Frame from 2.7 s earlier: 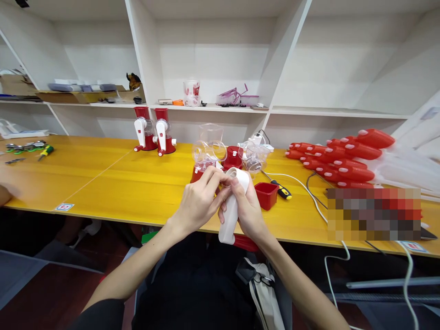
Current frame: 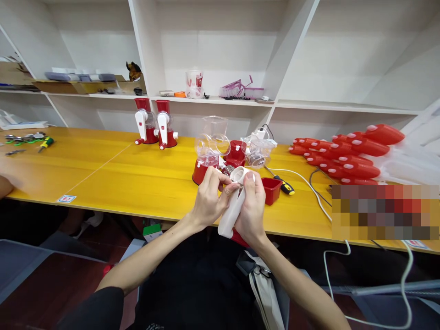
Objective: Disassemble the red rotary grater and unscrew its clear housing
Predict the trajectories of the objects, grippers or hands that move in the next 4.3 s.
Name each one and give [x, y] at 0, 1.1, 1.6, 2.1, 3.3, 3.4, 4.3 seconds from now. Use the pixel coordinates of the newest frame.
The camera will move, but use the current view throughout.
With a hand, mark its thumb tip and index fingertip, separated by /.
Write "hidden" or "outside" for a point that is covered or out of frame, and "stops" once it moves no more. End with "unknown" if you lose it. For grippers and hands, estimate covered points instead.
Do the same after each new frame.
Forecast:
left hand: [239, 185]/[230, 187] [238, 185]/[237, 183] [237, 184]/[241, 178] [236, 184]/[236, 179] [237, 183]/[236, 181] stops
right hand: [249, 172]/[241, 181] [247, 168]/[238, 177] [247, 167]/[240, 175] [242, 167]/[234, 173] [245, 167]/[235, 174] stops

